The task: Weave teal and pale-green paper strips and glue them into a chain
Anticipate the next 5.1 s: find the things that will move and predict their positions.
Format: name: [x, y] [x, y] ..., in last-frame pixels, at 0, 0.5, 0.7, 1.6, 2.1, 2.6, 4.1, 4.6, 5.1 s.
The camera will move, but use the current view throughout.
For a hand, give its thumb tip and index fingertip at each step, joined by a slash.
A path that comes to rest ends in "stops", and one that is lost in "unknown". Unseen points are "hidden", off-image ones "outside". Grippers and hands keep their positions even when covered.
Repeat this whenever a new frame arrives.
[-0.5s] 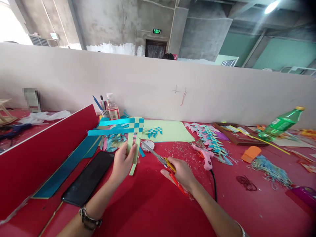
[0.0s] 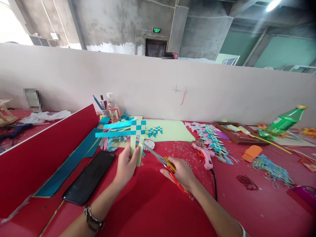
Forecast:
red and yellow handled scissors: [166, 164] [166, 164] [166, 164] [167, 163] [164, 166] [164, 166] [173, 158] stops
woven teal and pale-green paper piece: [138, 128] [138, 128] [137, 128] [135, 126] [136, 128] [142, 129] [142, 166] [161, 188] [161, 188]
pale-green paper offcut: hidden hidden hidden [137, 151] [138, 152] [141, 155] [131, 159] [140, 172] [136, 168]
left hand: [139, 148]/[139, 151] [139, 148]/[139, 151] [139, 148]/[139, 151] [134, 146]/[135, 154] [134, 146]/[138, 152] [137, 148]/[140, 155] [134, 162]/[131, 160] [143, 178]/[142, 182] [148, 179]/[148, 165]
right hand: [162, 171]/[171, 171] [163, 171]/[172, 172] [163, 170]/[172, 172] [163, 172]/[172, 169] [161, 175]/[165, 167] [160, 176]/[169, 171] [168, 161]/[177, 166] stops

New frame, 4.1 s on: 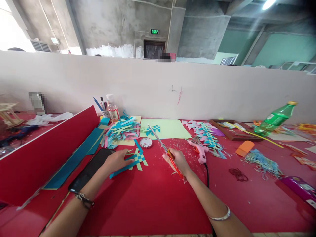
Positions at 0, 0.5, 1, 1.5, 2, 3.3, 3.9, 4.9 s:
red and yellow handled scissors: [168, 153] [169, 150] [169, 151] [170, 150] [172, 147] [164, 157] [174, 146] [201, 137]
woven teal and pale-green paper piece: [138, 158] [152, 172] [152, 172] [152, 172] [148, 176] [150, 168] [163, 151] [190, 142]
pale-green paper offcut: [130, 155] [137, 164] [134, 161] [131, 158] [131, 158] hidden hidden [121, 165]
left hand: [133, 158]/[130, 156] [140, 170]/[139, 174] [146, 172]/[146, 160] [151, 174]/[151, 170] [152, 174]/[151, 175] [152, 158]/[158, 155] [151, 173]/[150, 159] [123, 177]/[123, 168]
right hand: [164, 155]/[172, 159] [165, 153]/[173, 158] [165, 154]/[173, 158] [166, 153]/[173, 158] [168, 147]/[171, 156] [149, 163]/[149, 161] [159, 148]/[159, 146] [181, 140]/[183, 141]

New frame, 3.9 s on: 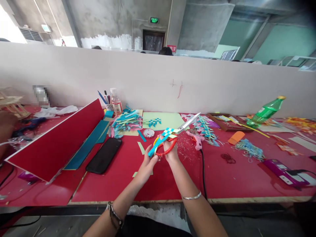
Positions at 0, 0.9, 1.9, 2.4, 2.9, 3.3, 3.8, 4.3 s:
red and yellow handled scissors: [174, 134] [197, 126] [186, 133] [184, 134] stops
woven teal and pale-green paper piece: [167, 134] [189, 128] [181, 134] stops
pale-green paper strip: [136, 174] [136, 174] [129, 169] [128, 171] [128, 171] [128, 166] [142, 163] [141, 158]
pale-green paper offcut: hidden [129, 150] [120, 166] [115, 174] [115, 174] [120, 170] [137, 160] hidden
left hand: [155, 156]/[153, 146] [132, 159]/[130, 153] [123, 170]/[122, 174] [115, 155]/[110, 142] [120, 153]/[119, 144] [109, 173]/[114, 173] [129, 160]/[134, 160] [139, 147]/[146, 143]
right hand: [161, 136]/[161, 134] [180, 129]/[182, 130] [173, 137]/[175, 139] [172, 139]/[174, 141] unknown

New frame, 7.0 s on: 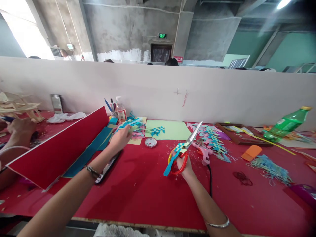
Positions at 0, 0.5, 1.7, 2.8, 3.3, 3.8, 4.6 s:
red and yellow handled scissors: [186, 147] [185, 148] [175, 145] [173, 158] [172, 159] [172, 160] [174, 158]
woven teal and pale-green paper piece: [179, 148] [180, 148] [155, 133] [142, 128] [144, 129] [144, 129] [143, 126]
left hand: [130, 133]/[131, 129] [142, 131]/[137, 119] [149, 147]/[153, 148] [146, 144]/[146, 149] [147, 145]/[148, 149] [147, 145]/[147, 150] [142, 142]/[147, 144]
right hand: [173, 152]/[175, 156] [172, 152]/[174, 155] [168, 150]/[173, 152] [168, 163]/[176, 164] [168, 164]/[176, 165] [169, 164]/[177, 166] [172, 162]/[179, 164]

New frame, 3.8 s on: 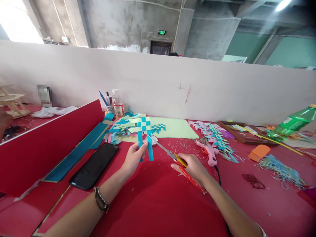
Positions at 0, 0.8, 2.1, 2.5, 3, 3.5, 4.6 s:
red and yellow handled scissors: [176, 160] [178, 158] [175, 161] [175, 160] [174, 161] [175, 160] [184, 155]
woven teal and pale-green paper piece: [144, 124] [143, 121] [141, 117] [147, 119] [146, 120] [145, 121] [153, 135]
left hand: [148, 143]/[147, 149] [142, 140]/[147, 141] [147, 144]/[151, 147] [151, 147]/[155, 152] [153, 147]/[156, 152] [153, 148]/[156, 152] [158, 170]/[155, 168]
right hand: [173, 165]/[181, 167] [175, 163]/[184, 165] [170, 170]/[178, 165] [170, 169]/[178, 165] [170, 168]/[178, 167] [170, 168]/[180, 166] [178, 158]/[187, 160]

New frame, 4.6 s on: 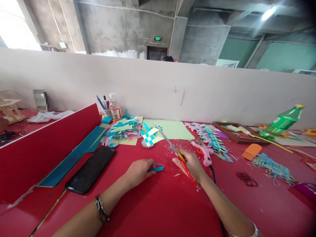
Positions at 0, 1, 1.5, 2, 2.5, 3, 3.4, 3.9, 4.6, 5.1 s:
red and yellow handled scissors: [179, 155] [177, 155] [178, 152] [180, 148] [175, 153] [170, 173] [162, 178] [161, 179] [163, 181] [164, 180]
woven teal and pale-green paper piece: [149, 137] [149, 136] [138, 134] [121, 152] [117, 156] [133, 148] [134, 148] stops
left hand: [155, 171]/[151, 170] [139, 125]/[145, 129] [136, 138]/[133, 143] [118, 156]/[113, 161] [115, 156]/[120, 150] [129, 151]/[131, 151] [130, 152]/[132, 151] [130, 151]/[133, 151] [132, 152]/[133, 153] [133, 153]/[135, 154]
right hand: [174, 159]/[182, 161] [172, 160]/[180, 161] [174, 155]/[180, 160] [177, 149]/[182, 156] [171, 152]/[179, 155] [163, 177]/[163, 182] [158, 189]/[156, 186] [156, 189]/[157, 190] [158, 190]/[162, 194] [157, 188]/[164, 196]

